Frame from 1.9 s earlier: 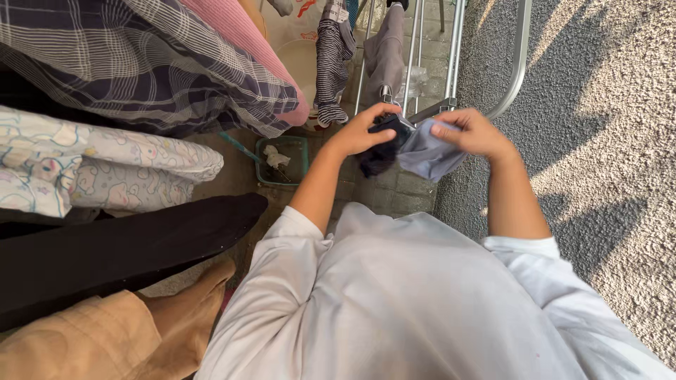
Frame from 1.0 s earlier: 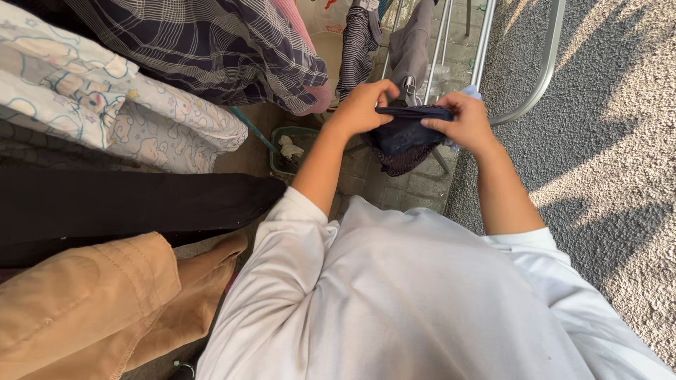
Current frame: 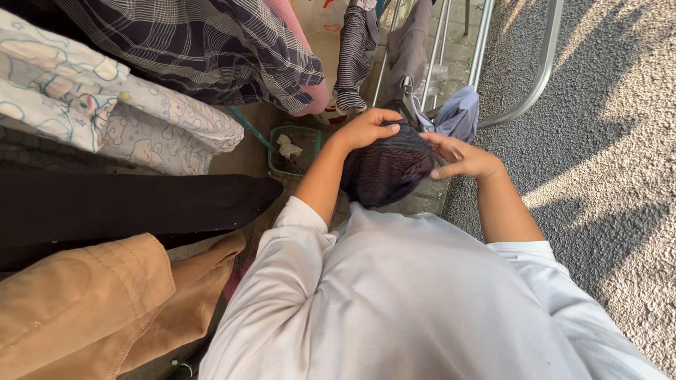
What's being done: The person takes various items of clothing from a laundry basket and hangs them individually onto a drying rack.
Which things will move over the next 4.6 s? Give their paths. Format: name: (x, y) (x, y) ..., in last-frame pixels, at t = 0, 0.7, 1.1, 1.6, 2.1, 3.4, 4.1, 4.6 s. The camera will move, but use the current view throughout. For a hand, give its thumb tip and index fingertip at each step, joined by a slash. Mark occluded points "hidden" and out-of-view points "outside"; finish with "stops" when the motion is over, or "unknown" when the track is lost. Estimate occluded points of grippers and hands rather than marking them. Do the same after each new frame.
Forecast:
dark dotted underwear: (388, 166) (395, 111) (399, 98) stops
left hand: (397, 127)/(402, 126) (368, 147)/(365, 136) (318, 251)/(314, 247) outside outside outside outside outside
right hand: (432, 171)/(416, 138) (398, 138)/(398, 131) (332, 237)/(328, 237) outside outside outside outside outside

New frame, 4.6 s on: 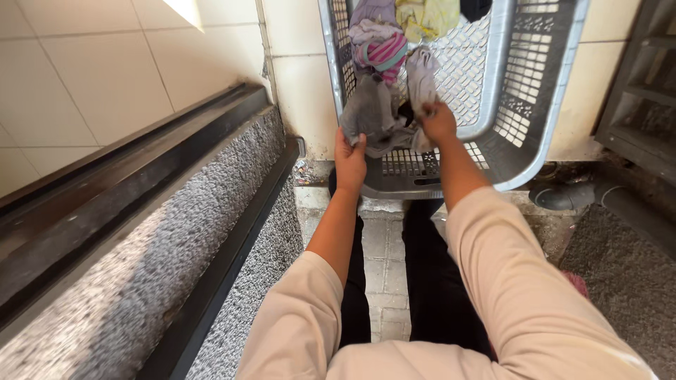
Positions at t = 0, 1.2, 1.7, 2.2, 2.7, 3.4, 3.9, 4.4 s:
grey underwear: (369, 111) outside outside outside outside outside outside outside
small white garment: (421, 79) outside outside outside outside outside stops
small bluish-white garment: (414, 137) outside outside outside outside outside outside outside
left hand: (364, 135)/(355, 121) outside outside outside outside outside outside outside
right hand: (416, 116)/(422, 105) outside outside outside outside outside outside outside

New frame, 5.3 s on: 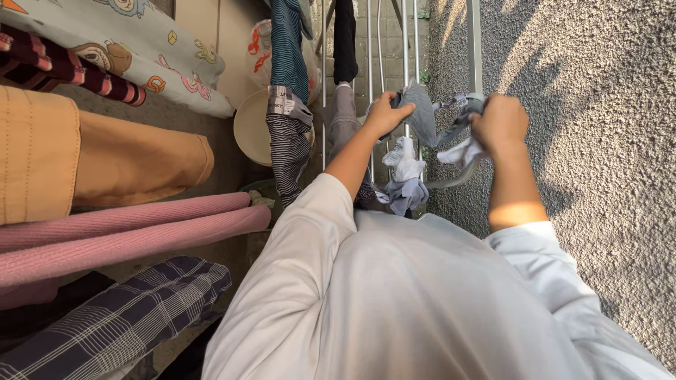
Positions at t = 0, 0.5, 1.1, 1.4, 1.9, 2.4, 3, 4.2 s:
grey underwear: (420, 113) (412, 110) (414, 112) (413, 100) stops
small bluish-white garment: (463, 152) (437, 143) (451, 123) (435, 122) (416, 120) (416, 117) (402, 135) (390, 164)
left hand: (412, 107)/(392, 94) (397, 99)/(388, 104) (408, 136)/(412, 123) (405, 122)/(413, 103) (393, 121)/(397, 114) (371, 100)/(376, 94) (395, 124)/(390, 111) (288, 248)/(283, 238)
right hand: (474, 113)/(488, 106) (439, 111)/(442, 104) (467, 111)/(452, 76) (447, 123)/(442, 88) (431, 105)/(447, 92) (448, 136)/(453, 126) (415, 132)/(421, 119) (300, 255)/(296, 249)

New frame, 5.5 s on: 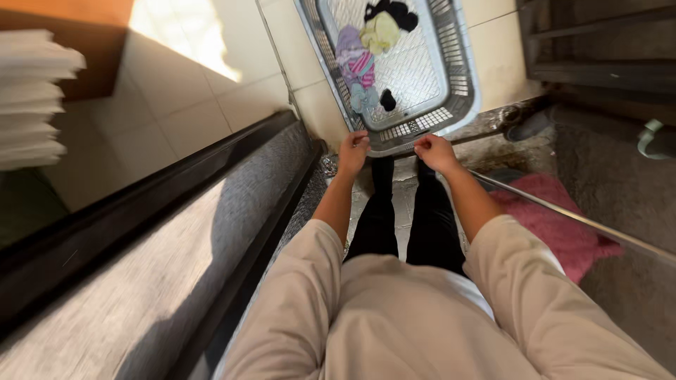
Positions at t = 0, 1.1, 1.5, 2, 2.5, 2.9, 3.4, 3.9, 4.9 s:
bunch of yellow, pink and blue garments: (365, 53) (367, 59) (399, 72) (424, 72) (473, 119) (616, 287) outside outside outside
black underwear: (394, 14) (419, 55) (427, 67) (468, 50) outside outside outside outside outside
small black sock: (388, 100) hidden hidden hidden (617, 252) hidden hidden hidden hidden
left hand: (368, 132)/(368, 126) (378, 69)/(348, 73) (387, 91)/(376, 82) (435, 90)/(406, 61) (499, 146)/(489, 102) (633, 348)/outside outside outside outside

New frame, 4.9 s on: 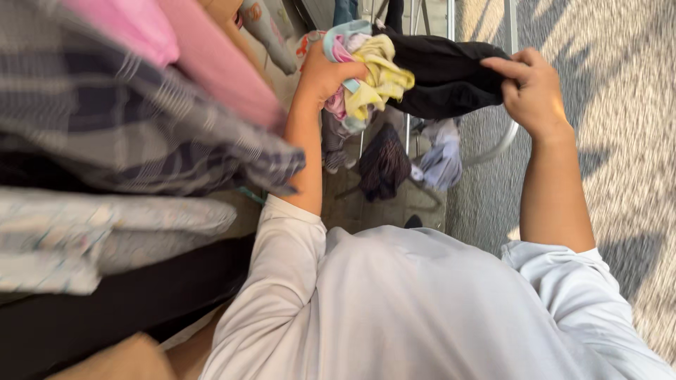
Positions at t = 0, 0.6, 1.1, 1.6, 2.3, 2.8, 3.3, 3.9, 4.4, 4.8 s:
bunch of yellow, pink and blue garments: (364, 74) (403, 84) (384, 92) (401, 79) (318, 0) outside outside outside outside outside
black underwear: (446, 76) (443, 25) (435, 46) (439, 46) (412, 6) (400, 5) outside outside outside outside
left hand: (362, 71)/(359, 49) (393, 97)/(421, 41) (380, 97)/(413, 51) (396, 82)/(414, 66) (311, 1)/outside outside outside outside outside (390, 1)/outside
right hand: (502, 83)/(486, 68) (452, 7)/outside (477, 29)/(457, 27) (466, 25)/(457, 23) outside (462, 1)/outside outside outside outside outside

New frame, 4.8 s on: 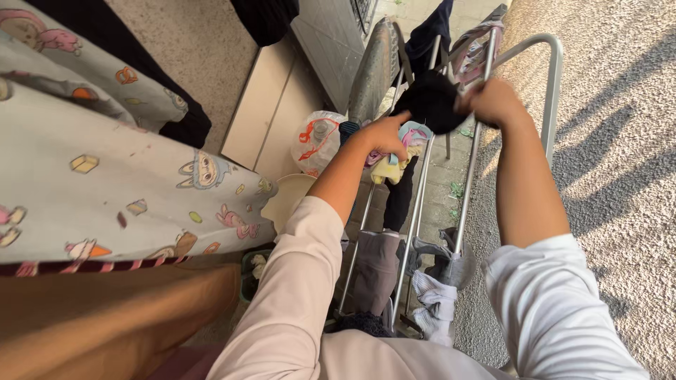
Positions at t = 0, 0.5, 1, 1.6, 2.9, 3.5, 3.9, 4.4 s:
bunch of yellow, pink and blue garments: (399, 151) (396, 158) (397, 156) (399, 180) outside outside (409, 362) (405, 347)
black underwear: (433, 102) (417, 106) (417, 94) (418, 90) hidden hidden hidden hidden
small black sock: hidden hidden hidden (448, 139) outside outside outside (455, 350)
left hand: (400, 160)/(406, 108) (395, 168)/(405, 117) (395, 166)/(403, 127) (390, 190)/(407, 136) outside outside/(396, 378) (405, 367)/(399, 332) (404, 348)/(401, 319)
right hand: (460, 100)/(465, 99) (428, 78)/(436, 67) (426, 85)/(444, 69) (450, 153)/(454, 125) (471, 361)/(485, 356) outside outside (462, 354)/(472, 352)

